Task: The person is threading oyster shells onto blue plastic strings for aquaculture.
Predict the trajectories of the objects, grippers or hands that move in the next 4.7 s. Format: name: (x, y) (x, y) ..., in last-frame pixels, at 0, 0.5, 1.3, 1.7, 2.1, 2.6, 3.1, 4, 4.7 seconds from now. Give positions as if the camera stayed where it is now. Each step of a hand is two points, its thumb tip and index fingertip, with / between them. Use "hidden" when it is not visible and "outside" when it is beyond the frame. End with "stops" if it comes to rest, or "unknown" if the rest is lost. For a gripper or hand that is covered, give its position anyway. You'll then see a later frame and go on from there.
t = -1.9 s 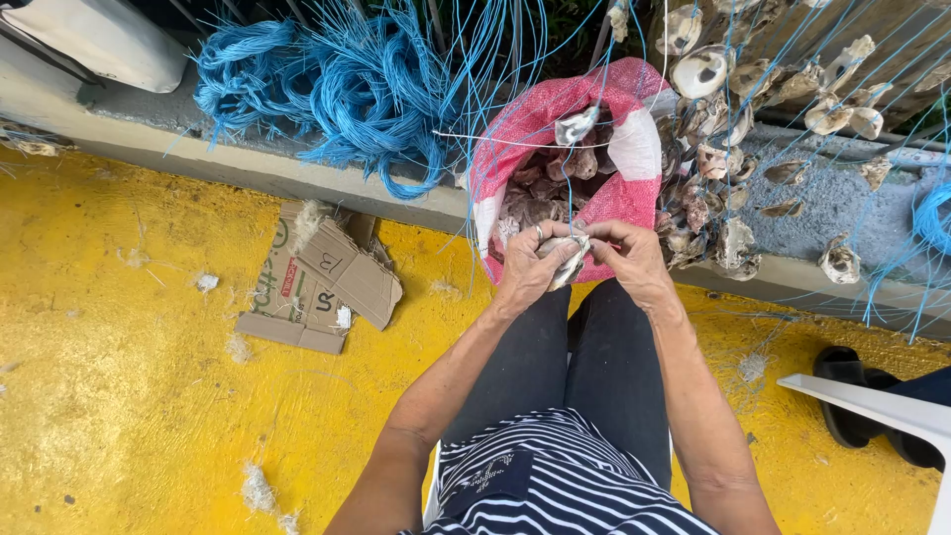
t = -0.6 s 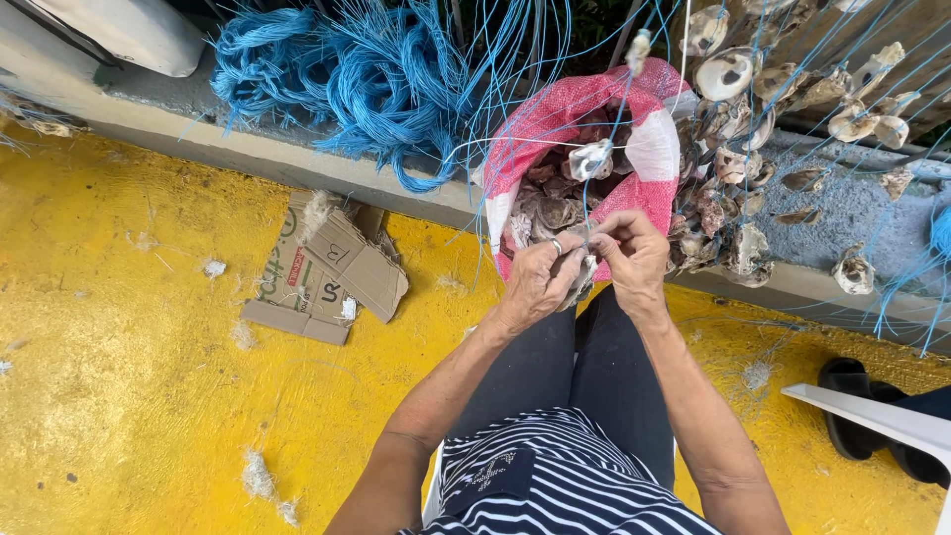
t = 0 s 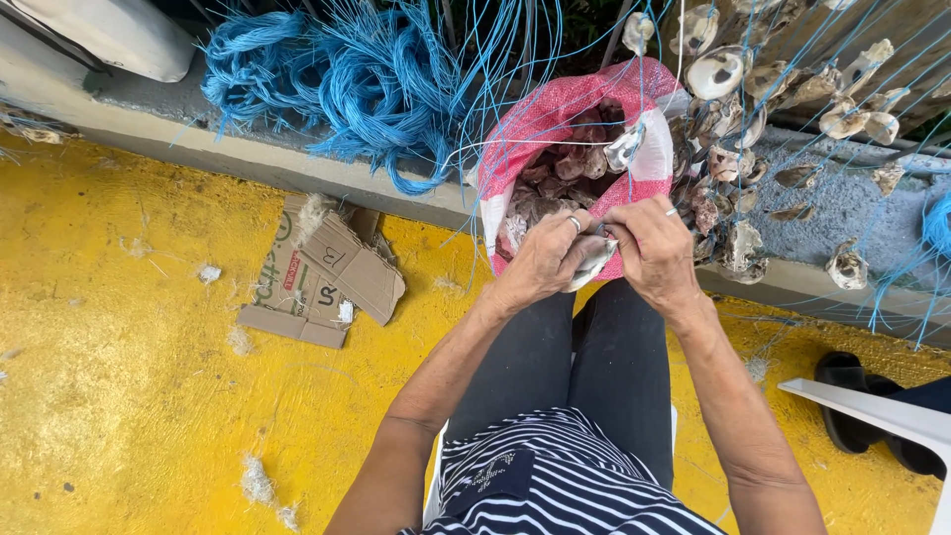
grey-brown oyster shell: (591, 260) (594, 232) (614, 226) (616, 228) (616, 234) (621, 228) (643, 226) (619, 224) (612, 238)
blue string threaded with oyster shells: (627, 160) (599, 153) (618, 150) (617, 150) (621, 154) (627, 153) (663, 157) (654, 168) (626, 174)
left hand: (600, 248)/(595, 232) (596, 207)/(603, 193) (606, 224)/(606, 213) (614, 225)/(609, 213) (599, 219)/(595, 220) (601, 221)/(596, 224) (610, 228)/(611, 225) (610, 230)/(611, 215) (617, 240)/(615, 228)
right hand: (613, 223)/(611, 216) (621, 215)/(617, 218) (625, 210)/(625, 201) (626, 210)/(627, 204) (624, 212)/(623, 205) (636, 216)/(633, 203) (654, 219)/(653, 207) (631, 229)/(639, 218) (650, 211)/(652, 207)

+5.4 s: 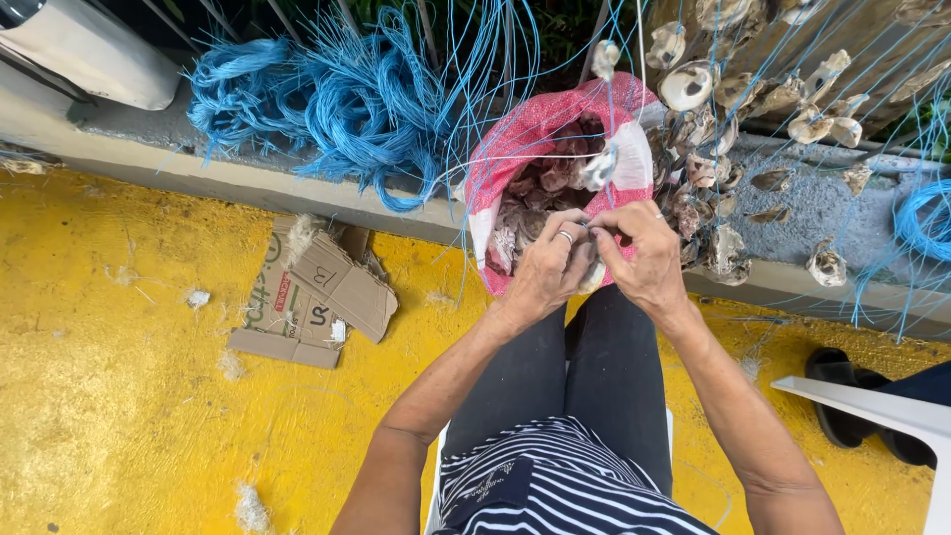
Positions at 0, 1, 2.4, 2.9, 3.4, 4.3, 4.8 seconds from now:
grey-brown oyster shell: (590, 270) (590, 259) (602, 232) (588, 231) (583, 235) (566, 238) (559, 256)
left hand: (591, 246)/(586, 233) (589, 239)/(591, 221) (607, 215)/(603, 203) (601, 220)/(600, 208) (589, 220)/(587, 215) (571, 227)/(562, 223) (569, 243)/(574, 239)
right hand: (599, 232)/(597, 222) (606, 229)/(606, 217) (616, 208)/(607, 207) (615, 205)/(610, 206) (610, 219)/(610, 211) (603, 248)/(600, 240) (600, 249)/(587, 229)

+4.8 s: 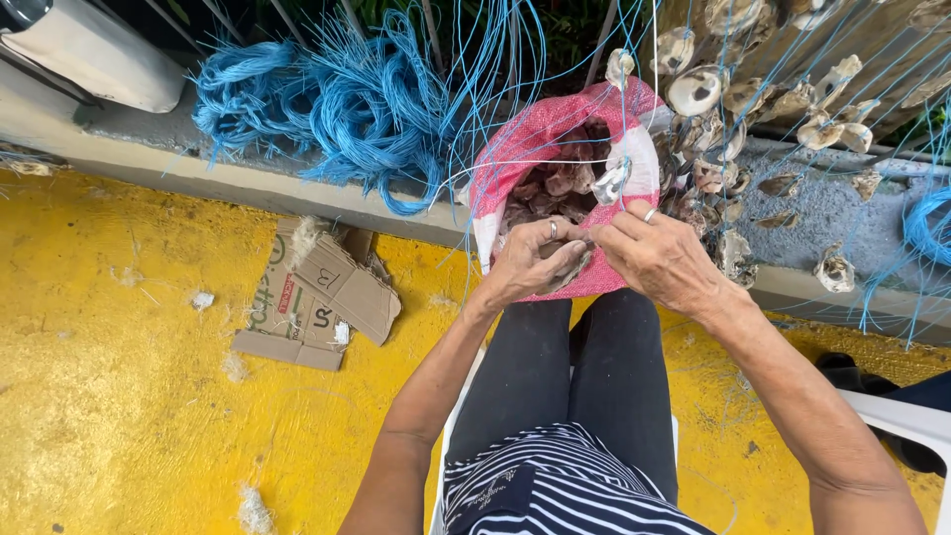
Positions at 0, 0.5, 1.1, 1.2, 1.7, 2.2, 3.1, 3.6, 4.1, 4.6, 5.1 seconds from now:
grey-brown oyster shell: (568, 259) (574, 253) (564, 311) (582, 324) (617, 334) (618, 338) (625, 303) (630, 297) (629, 293) (631, 293) (640, 289)
blue string threaded with oyster shells: (614, 181) (603, 192) (616, 190) (620, 189) (664, 214) (633, 213) (625, 212) (635, 208) stops
left hand: (578, 246)/(584, 242) (573, 275)/(573, 267) (578, 303)/(581, 301) (595, 314)/(601, 309) (619, 307)/(600, 303) (631, 199)/(640, 184) (622, 212)/(628, 188) (626, 216)/(636, 192) (621, 221)/(631, 192) (623, 219)/(633, 191) (625, 227)/(635, 193)
right hand: (610, 252)/(597, 232) (613, 282)/(607, 268) (607, 270)/(595, 254) (611, 267)/(619, 235) (646, 299)/(628, 303) (630, 286)/(612, 276) (621, 244)/(624, 238) (634, 223)/(634, 222) (632, 231)/(635, 229) (634, 228)/(634, 227) (639, 220)/(640, 220)

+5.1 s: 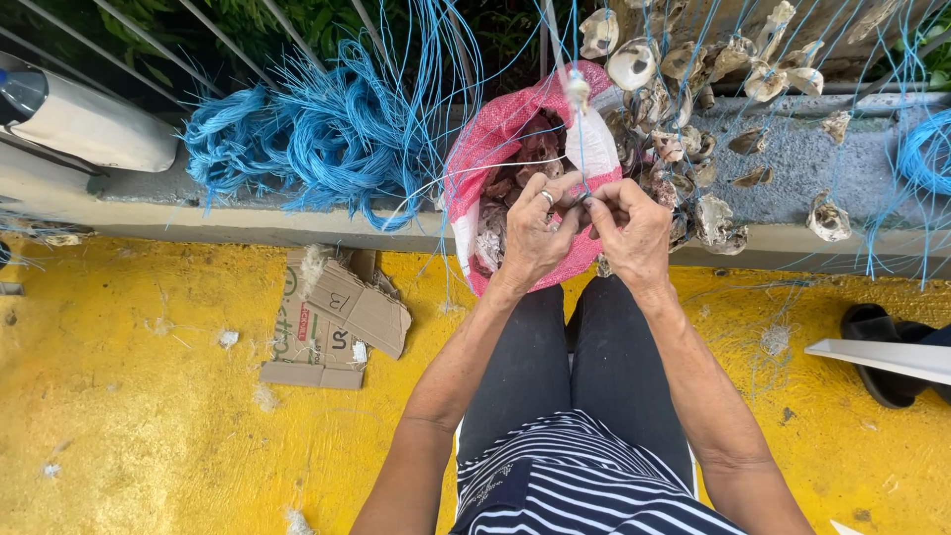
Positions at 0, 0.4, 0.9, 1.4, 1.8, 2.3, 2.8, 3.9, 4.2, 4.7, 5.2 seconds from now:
grey-brown oyster shell: (605, 266) (596, 272) (596, 279) (608, 305) (604, 306) (615, 302) (652, 321) (661, 323) (674, 329) (686, 315) (729, 291)
blue string threaded with oyster shells: (584, 187) (589, 192) (591, 205) (601, 211) (605, 207) (618, 204) (628, 210) (627, 152) (643, 152) (656, 147) (678, 129)
left hand: (580, 209)/(580, 174) (578, 208)/(584, 181) (580, 206)/(586, 184) (592, 212)/(598, 193) (598, 203)/(603, 186) (621, 132)/(635, 115) (625, 119)/(640, 117) outside outside outside unknown
right hand: (592, 199)/(593, 199) (592, 217)/(597, 193) (593, 233)/(612, 216) (604, 252)/(604, 245) (607, 249)/(603, 245) (626, 253)/(618, 245) (646, 269)/(641, 264) (652, 278)/(649, 272) (671, 279)/(667, 270) (684, 271)/(680, 261) (728, 246)/(719, 244)

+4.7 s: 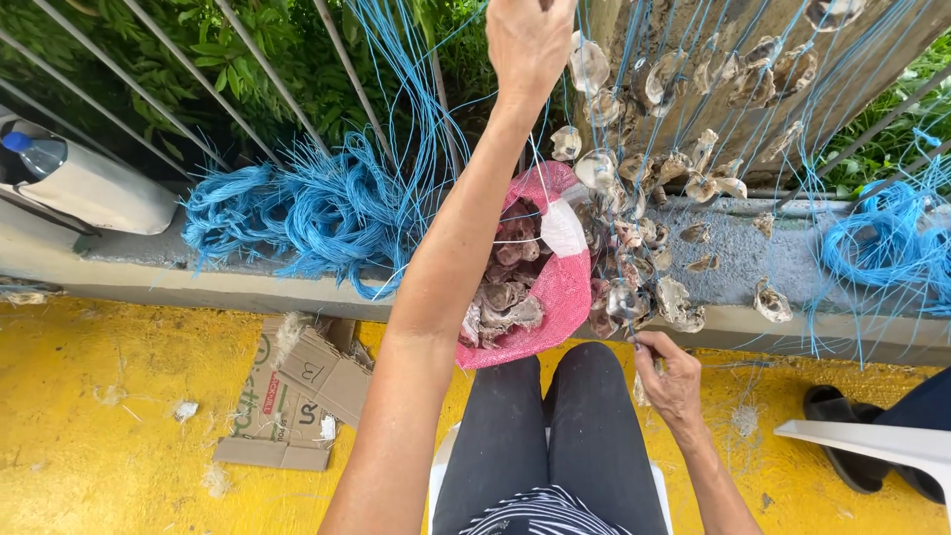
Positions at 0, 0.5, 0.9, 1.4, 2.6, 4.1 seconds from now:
grey-brown oyster shell: (642, 388) (680, 367) (674, 299) hidden hidden hidden
blue string threaded with oyster shells: (606, 238) (627, 224) (641, 176) (617, 164) (632, 179) hidden
bunch of long blue strings: (422, 97) (422, 97) (422, 97) (422, 97) outside outside
right hand: (638, 347)/(634, 337) (676, 326)/(669, 324) (692, 273)/(693, 260) (648, 250)/(652, 230) (524, 250)/(504, 246) outside

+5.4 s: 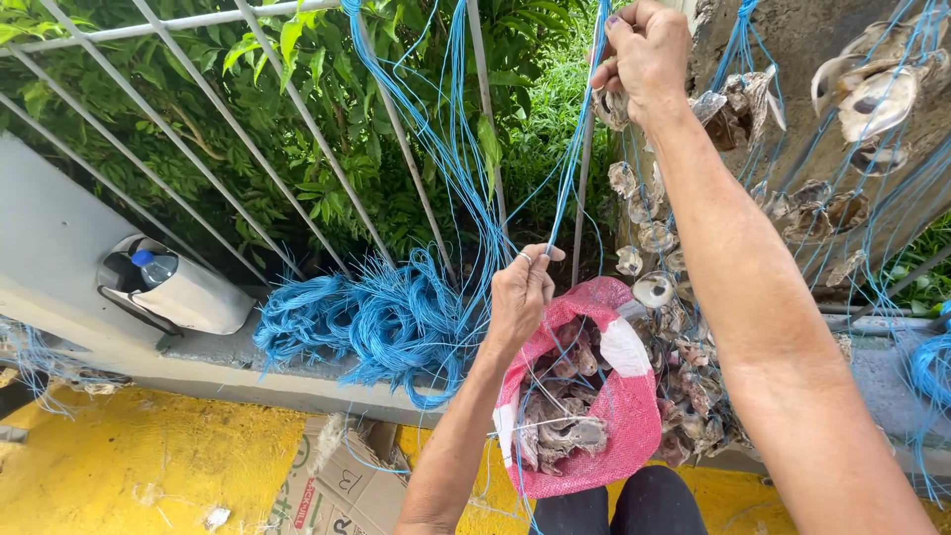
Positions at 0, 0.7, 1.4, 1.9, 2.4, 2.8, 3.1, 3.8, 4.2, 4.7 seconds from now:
bunch of long blue strings: (575, 149) (564, 174) (509, 256) (471, 328) (486, 309) stops
single blue plastic string: (587, 104) (583, 124) (633, 317) (771, 410) (735, 464) (689, 439) (704, 450) (703, 415) (699, 404) (700, 408)
cupped pale oyster shell: hidden hidden hidden hidden (550, 403) (556, 398) (553, 387) (577, 405) (586, 405) (587, 403)
left hand: (545, 256)/(559, 254) (528, 287)/(531, 280) (453, 349)/(460, 343) (397, 374)/(391, 344) (529, 391)/(536, 387) (540, 404)/(548, 385) (552, 394)/(543, 383) (577, 403)/(574, 383) (586, 404)/(581, 379) (586, 405)/(581, 379)
right hand: (614, 17)/(603, 27) (628, 24)/(611, 38) (678, 263)/(667, 283) (780, 449)/(773, 458) (767, 517)/(755, 508) (700, 495)/(689, 487) (689, 482)/(679, 472) (664, 420)/(652, 418) (646, 410)/(632, 407) (651, 410)/(638, 408)

